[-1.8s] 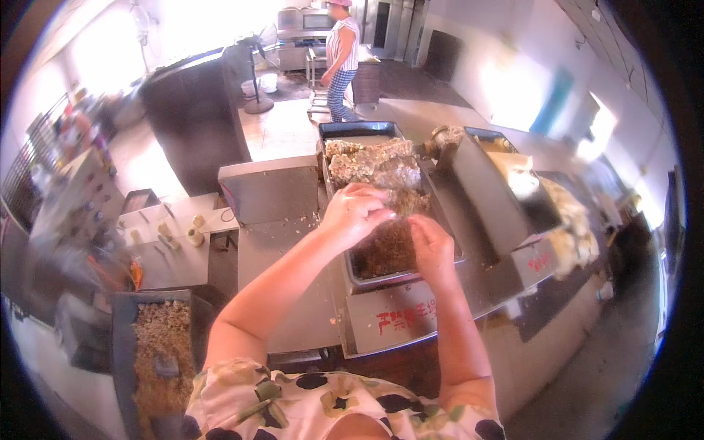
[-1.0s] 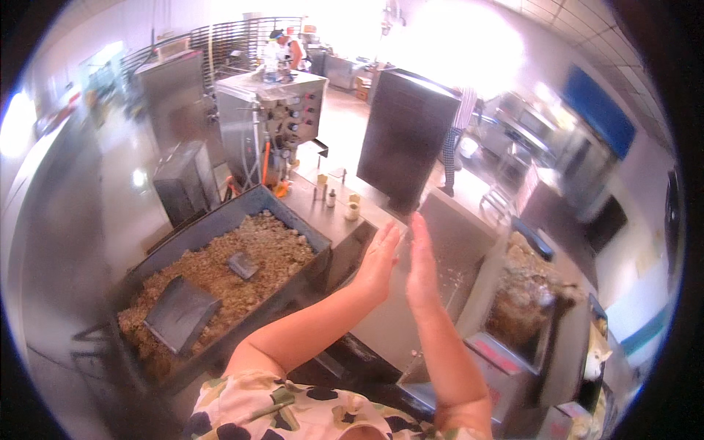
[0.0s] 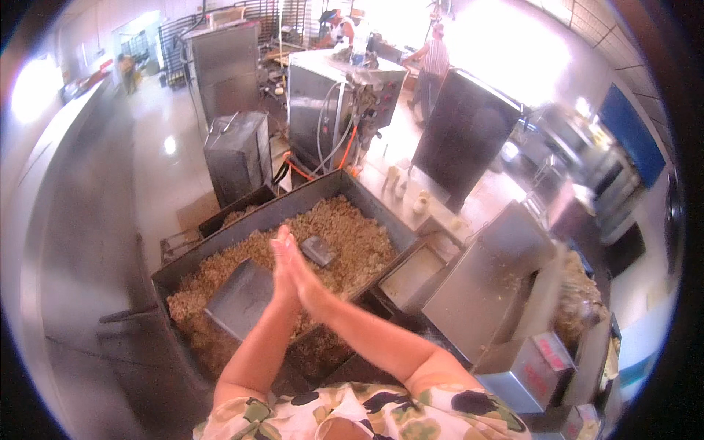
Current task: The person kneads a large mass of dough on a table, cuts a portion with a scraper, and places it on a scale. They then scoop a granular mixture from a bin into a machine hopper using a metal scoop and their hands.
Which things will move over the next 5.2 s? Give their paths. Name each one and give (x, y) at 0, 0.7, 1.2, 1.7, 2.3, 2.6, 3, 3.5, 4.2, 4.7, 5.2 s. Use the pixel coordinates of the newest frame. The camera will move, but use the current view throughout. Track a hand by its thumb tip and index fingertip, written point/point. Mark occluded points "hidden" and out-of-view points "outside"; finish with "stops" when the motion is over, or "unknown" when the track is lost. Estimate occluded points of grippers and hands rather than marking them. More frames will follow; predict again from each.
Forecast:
left hand: (269, 246)/(287, 232) (287, 247)/(306, 248) (317, 245)/(320, 243) (360, 259)/(361, 225) (557, 400)/(562, 419) outside outside unknown
right hand: (300, 241)/(296, 228) (307, 238)/(296, 234) (325, 240)/(304, 245) (390, 264)/(373, 267) outside outside unknown

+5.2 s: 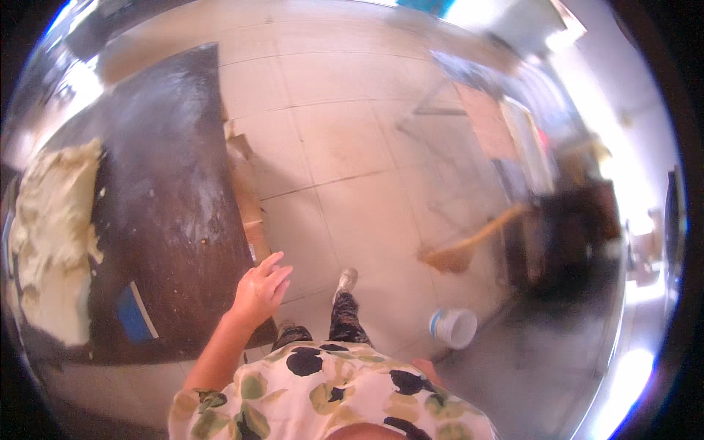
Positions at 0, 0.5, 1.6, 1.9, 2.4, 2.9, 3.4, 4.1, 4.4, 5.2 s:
left hand: (278, 286)/(282, 275) (280, 169)/(278, 161) (179, 26)/(175, 27) (146, 16)/(144, 17) (92, 41)/(91, 42) (51, 65)/(50, 66) unknown
right hand: (406, 363)/(406, 362) (399, 149)/(396, 148) (245, 9)/(244, 12) (225, 12)/(227, 15) (139, 19)/(140, 21) (110, 40)/(112, 41) (59, 68)/(60, 69) (47, 80)/(48, 81) unknown

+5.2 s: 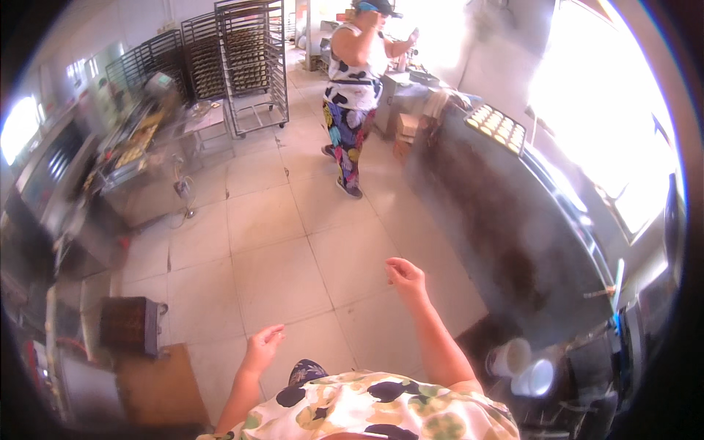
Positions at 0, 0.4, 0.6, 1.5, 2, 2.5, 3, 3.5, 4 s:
black zippered pouch: hidden hidden hidden (350, 56) (366, 56) (379, 69) stops
left hand: (277, 331)/(280, 324) (263, 190)/(267, 189) (275, 152)/(279, 151) (323, 77)/(327, 78) (369, 69)/(372, 68) (385, 77)/(388, 76) (394, 76)/(395, 75) (384, 74)/(385, 72) (386, 77)/(391, 73)
right hand: (392, 265)/(391, 260) (356, 159)/(357, 157) (350, 135)/(351, 134) (332, 71)/(334, 70) (356, 63)/(358, 61) (375, 73)/(375, 72) (386, 75)/(385, 74) stops

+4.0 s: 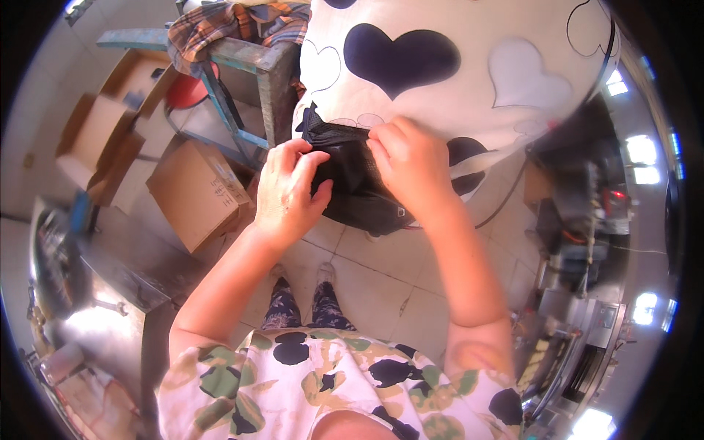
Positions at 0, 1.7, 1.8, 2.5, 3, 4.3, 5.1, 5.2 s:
black electronic device with cable: hidden (420, 185) (423, 185) (416, 211) (392, 193) (393, 213) (376, 179) (380, 181)
black zippered pouch: (352, 179) (353, 182) (355, 183) (342, 159) (342, 159) (342, 159) (396, 199) (402, 195)
left hand: (321, 182)/(321, 155) (320, 189)/(333, 147) (324, 189)/(339, 154) (393, 208)/(396, 158) (399, 171)/(401, 167) (411, 172)/(404, 174) (375, 123)/(385, 134) (379, 126)/(390, 142)
right hand: (376, 143)/(378, 141) (444, 198)/(439, 167) (448, 197)/(442, 166) (441, 196)/(425, 183) (436, 248)/(424, 254) (411, 233)/(403, 245) (410, 230)/(406, 222) (408, 226)/(402, 216)

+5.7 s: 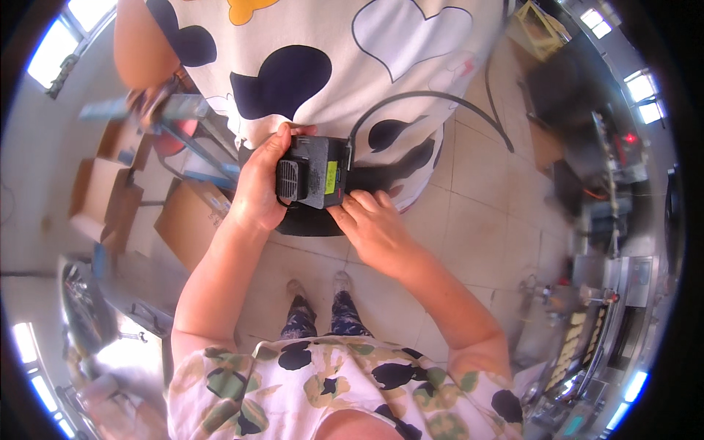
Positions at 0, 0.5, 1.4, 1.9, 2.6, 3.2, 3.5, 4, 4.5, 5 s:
black electronic device with cable: (313, 170) (329, 189) (303, 177) (383, 176) (480, 140) (509, 153) (504, 151) (512, 162) (516, 147) hidden
black zippered pouch: (311, 216) (302, 215) (306, 199) (380, 205) (478, 162) (499, 159) (497, 157) (506, 156) (510, 152) (502, 119)
left hand: (281, 126)/(309, 132) (311, 157)/(320, 145) (264, 209)/(276, 191) (347, 195)/(360, 187) (469, 152)/(481, 125) (502, 158)/(510, 140) (501, 158)/(511, 141) (504, 170)/(512, 151) (505, 144)/(513, 134) (491, 102)/(497, 98)
right hand: (347, 230)/(336, 211) (348, 195)/(349, 178) (317, 202)/(330, 178) (392, 196)/(405, 184) (484, 157)/(481, 145) (507, 169)/(508, 170) (504, 170)/(505, 171) (523, 169)/(523, 172) (518, 161)/(526, 159) (510, 123)/(516, 122)

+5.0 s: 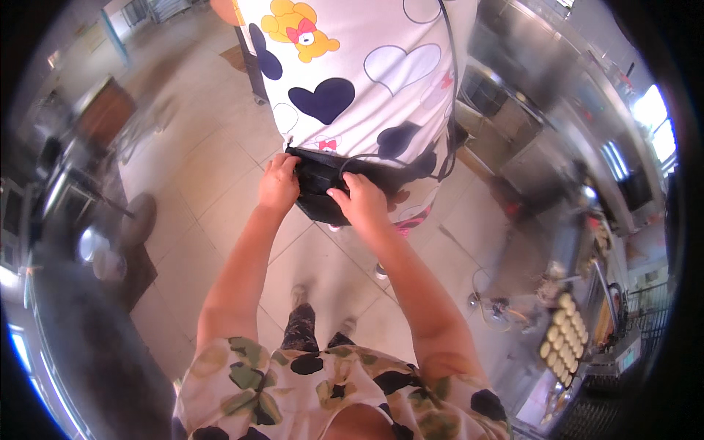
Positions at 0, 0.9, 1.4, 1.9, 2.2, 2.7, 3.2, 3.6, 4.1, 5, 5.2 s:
black zippered pouch: (322, 187) (328, 175) (368, 209) (420, 206) (491, 230) (540, 316) outside outside outside outside outside
left hand: (293, 174)/(298, 161) (312, 142)/(313, 140) (361, 178)/(370, 172) (431, 179)/(428, 177) (488, 211)/(488, 205) (536, 270)/(545, 267) (524, 386)/(530, 389) outside outside outside outside
right hand: (333, 190)/(344, 176) (333, 175)/(348, 169) (373, 223)/(382, 235) (407, 216)/(418, 201) (491, 241)/(502, 229) (533, 336)/(536, 338) outside outside outside unknown

